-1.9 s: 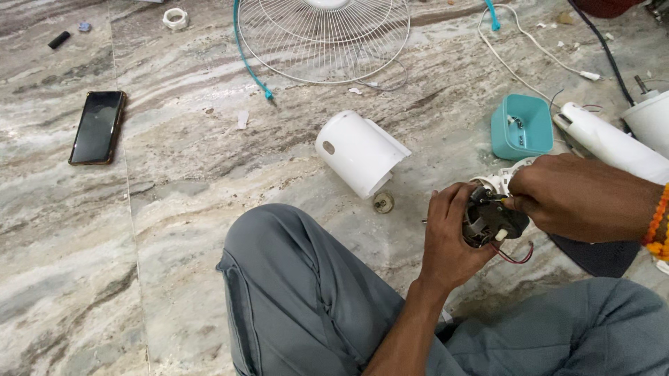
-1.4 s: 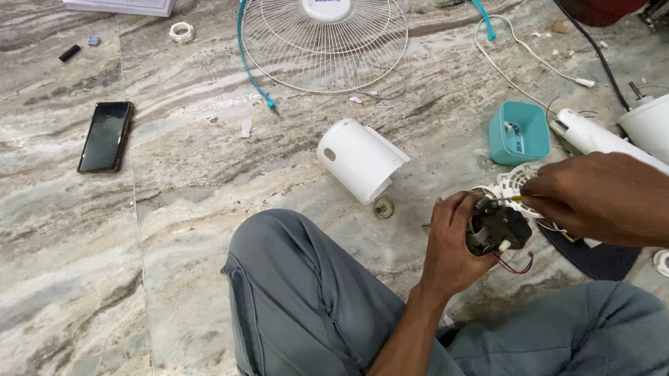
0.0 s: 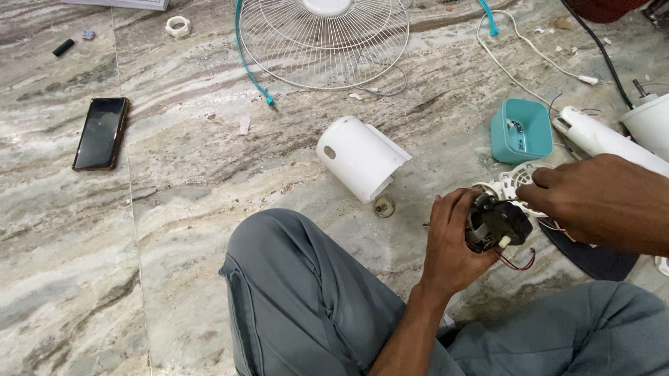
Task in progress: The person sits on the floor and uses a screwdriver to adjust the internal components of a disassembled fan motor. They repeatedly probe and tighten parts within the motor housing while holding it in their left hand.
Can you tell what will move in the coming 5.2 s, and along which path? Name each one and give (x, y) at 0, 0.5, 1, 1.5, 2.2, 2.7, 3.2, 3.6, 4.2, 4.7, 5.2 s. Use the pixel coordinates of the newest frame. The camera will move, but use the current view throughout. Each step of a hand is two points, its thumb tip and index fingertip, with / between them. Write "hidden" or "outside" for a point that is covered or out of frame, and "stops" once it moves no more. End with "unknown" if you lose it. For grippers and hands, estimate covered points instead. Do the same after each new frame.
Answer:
black and metal fan motor with wires: (494, 222) (488, 219) (478, 215) (483, 218) (491, 224) (489, 225) (493, 225) (487, 221) (482, 215) (482, 217) (488, 222)
yellow-handled screwdriver: (520, 198) (512, 195) (500, 191) (497, 195) (514, 205) (512, 206) (511, 202) (507, 198) (500, 192) (494, 193) (506, 196)
left hand: (505, 250)/(481, 195) (500, 244)/(472, 191) (497, 236)/(460, 189) (500, 244)/(459, 190) (498, 251)/(473, 195) (497, 253)/(470, 195) (500, 251)/(473, 194) (498, 248)/(467, 192) (499, 234)/(460, 187) (498, 240)/(461, 187) (498, 248)/(468, 192)
right hand: (567, 217)/(537, 195) (566, 221)/(536, 190) (538, 207)/(528, 197) (544, 203)/(521, 185) (512, 201)/(536, 215) (561, 221)/(546, 195) (512, 202)/(535, 211) (543, 210)/(520, 189) (518, 204)/(534, 208) (532, 203)/(522, 182) (543, 208)/(544, 201)

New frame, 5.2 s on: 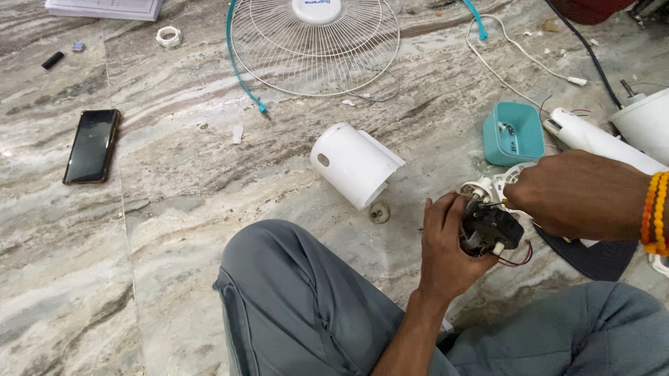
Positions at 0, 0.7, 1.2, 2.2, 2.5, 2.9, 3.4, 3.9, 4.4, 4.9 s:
black and metal fan motor with wires: (489, 228) (488, 226) (490, 225) (496, 229) (495, 230) (494, 227) (495, 225) (489, 228) (466, 214) (455, 217)
yellow-handled screwdriver: (506, 202) (508, 201) (503, 203) (526, 202) (515, 210) (509, 205) (509, 202) (527, 185) (521, 225) (522, 239)
left hand: (500, 254)/(468, 198) (500, 253)/(467, 197) (503, 251)/(469, 196) (505, 258)/(474, 198) (504, 257)/(476, 200) (507, 252)/(473, 197) (502, 256)/(476, 197) (498, 258)/(468, 198) (486, 239)/(442, 189) (483, 242)/(441, 196)
right hand: (544, 214)/(545, 207) (538, 216)/(535, 196) (544, 212)/(544, 198) (532, 217)/(540, 206) (561, 225)/(531, 199) (540, 215)/(537, 209) (510, 199)/(536, 206) (536, 196)/(538, 198) (522, 232)/(524, 234) (511, 242)/(518, 235)

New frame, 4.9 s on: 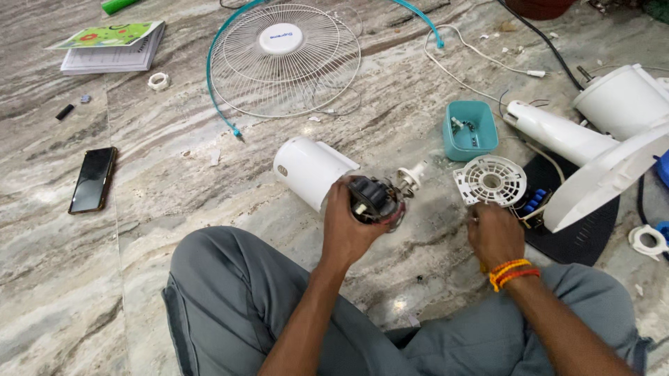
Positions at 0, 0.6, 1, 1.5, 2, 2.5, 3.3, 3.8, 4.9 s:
black and metal fan motor with wires: (374, 200) (376, 197) (383, 198) (382, 198) (382, 198) (384, 196) stops
yellow-handled screwdriver: (476, 221) (474, 243) (473, 265) stops
left hand: (398, 220)/(364, 182) (401, 213)/(362, 173) (404, 223)/(368, 171) (403, 223)/(369, 172) (403, 222)/(370, 170) stops
right hand: (465, 226)/(473, 218) (444, 227)/(443, 220) (422, 200)/(416, 193) (405, 205)/(402, 196) (405, 206)/(404, 197) (409, 204)/(404, 194) (409, 203)/(404, 192) stops

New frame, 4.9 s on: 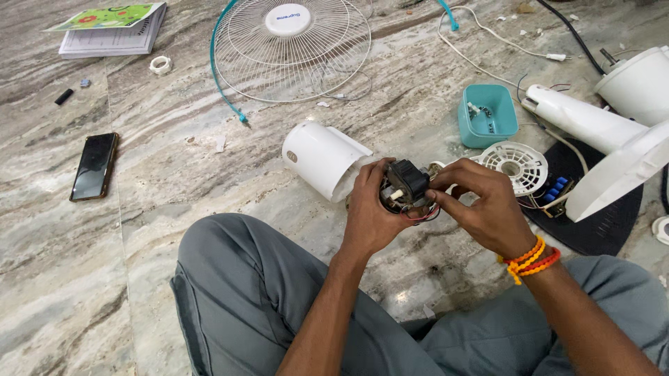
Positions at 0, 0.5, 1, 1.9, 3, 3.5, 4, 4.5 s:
yellow-handled screwdriver: (499, 260) (499, 260) (499, 260) hidden (503, 189) (476, 192) (464, 192) (446, 195)
right hand: (432, 198)/(432, 186) (431, 201)/(431, 188) (438, 205)/(435, 191) (436, 208)/(434, 190) (514, 203)/(507, 185) (475, 209)/(475, 185) (470, 208)/(467, 181) (460, 201)/(460, 185)

